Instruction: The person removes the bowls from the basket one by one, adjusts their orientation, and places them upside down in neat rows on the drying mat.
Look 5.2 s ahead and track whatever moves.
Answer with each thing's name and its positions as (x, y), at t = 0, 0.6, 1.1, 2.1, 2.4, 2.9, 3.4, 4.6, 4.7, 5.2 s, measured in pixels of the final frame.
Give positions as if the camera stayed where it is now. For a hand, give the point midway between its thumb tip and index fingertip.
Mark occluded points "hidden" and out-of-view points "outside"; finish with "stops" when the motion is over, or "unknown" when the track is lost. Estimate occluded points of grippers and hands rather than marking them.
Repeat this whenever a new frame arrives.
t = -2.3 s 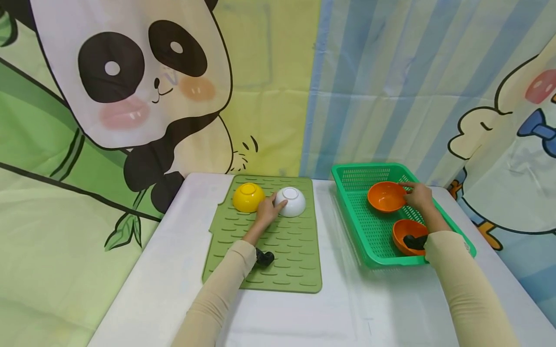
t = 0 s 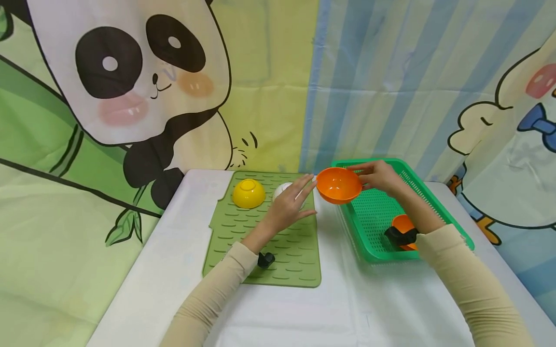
orange plastic bowl: (339, 185) (329, 192) (326, 193) (322, 197) (321, 200) (318, 200) (321, 202) (316, 213) stops
left hand: (314, 198) (319, 204) (313, 198) (308, 199) (308, 201) (308, 201) (306, 198) (303, 205) stops
right hand: (352, 174) (340, 179) (336, 180) (334, 184) (336, 180) (338, 176) (331, 185) (320, 208) (320, 208) (315, 210)

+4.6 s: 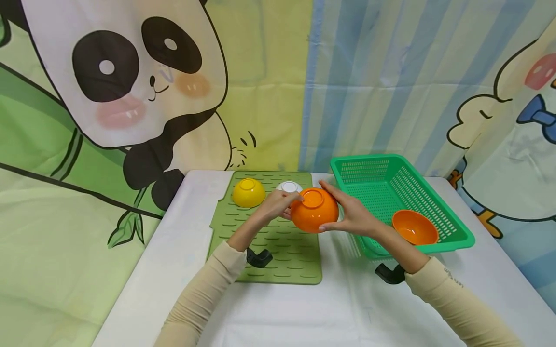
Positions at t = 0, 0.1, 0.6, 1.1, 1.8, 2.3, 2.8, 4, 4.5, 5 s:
orange plastic bowl: (314, 210) (314, 210) (311, 211) (297, 206) (268, 209) (250, 221) (240, 233) (236, 236) stops
left hand: (301, 203) (301, 203) (298, 203) (286, 194) (255, 195) (238, 209) (228, 221) (225, 226) stops
right hand: (319, 206) (318, 206) (313, 207) (300, 202) (269, 205) (252, 218) (242, 229) (237, 233) stops

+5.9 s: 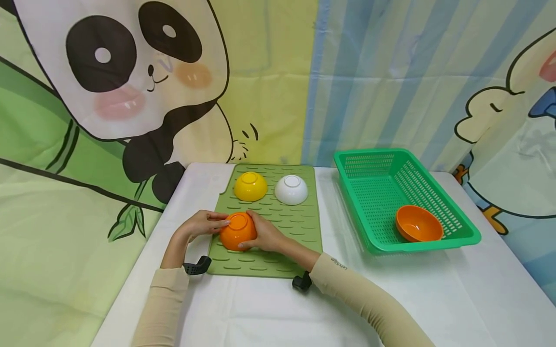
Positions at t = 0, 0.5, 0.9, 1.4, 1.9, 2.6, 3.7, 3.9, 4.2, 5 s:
orange plastic bowl: (419, 225) (419, 225) (419, 225) (419, 225) (419, 225) (418, 224) (416, 225) (415, 225) (413, 224) (410, 211)
right hand: (240, 228) (262, 227) (330, 200) (400, 184) (414, 204) (413, 212) (422, 214) (422, 213) (422, 213) (423, 202)

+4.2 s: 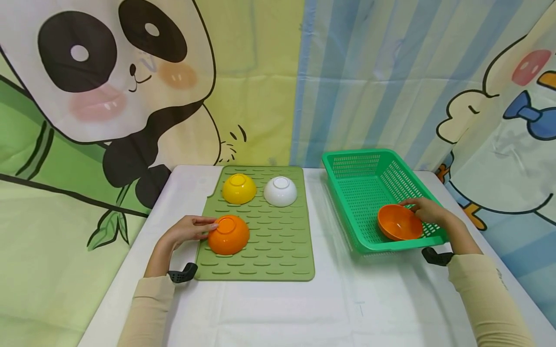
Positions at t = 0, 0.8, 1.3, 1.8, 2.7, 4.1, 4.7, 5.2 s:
orange plastic bowl: (400, 223) (397, 210) (389, 199) (369, 198) (322, 209) (315, 216) (313, 217) (311, 223)
left hand: (213, 224) (213, 224) (213, 223) (212, 223) (212, 220) (303, 228) (301, 230) (296, 233)
right hand: (408, 211) (409, 201) (401, 188) (378, 185) (330, 193) (321, 197) (319, 199) (318, 201)

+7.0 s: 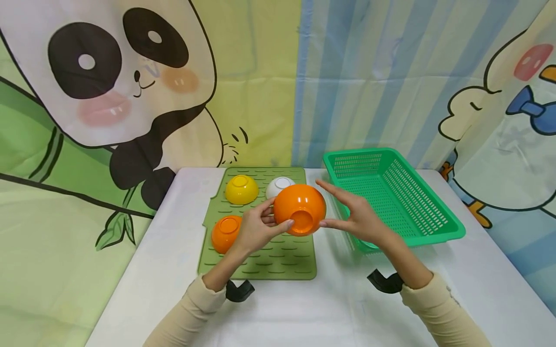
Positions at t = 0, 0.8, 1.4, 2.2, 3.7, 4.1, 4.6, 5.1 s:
orange plastic bowl: (300, 209) (301, 215) (300, 220) (289, 214) (282, 233) stops
left hand: (284, 211) (284, 210) (285, 213) (273, 202) (273, 230) stops
right hand: (318, 205) (313, 217) (309, 222) (296, 216) (287, 232) unknown

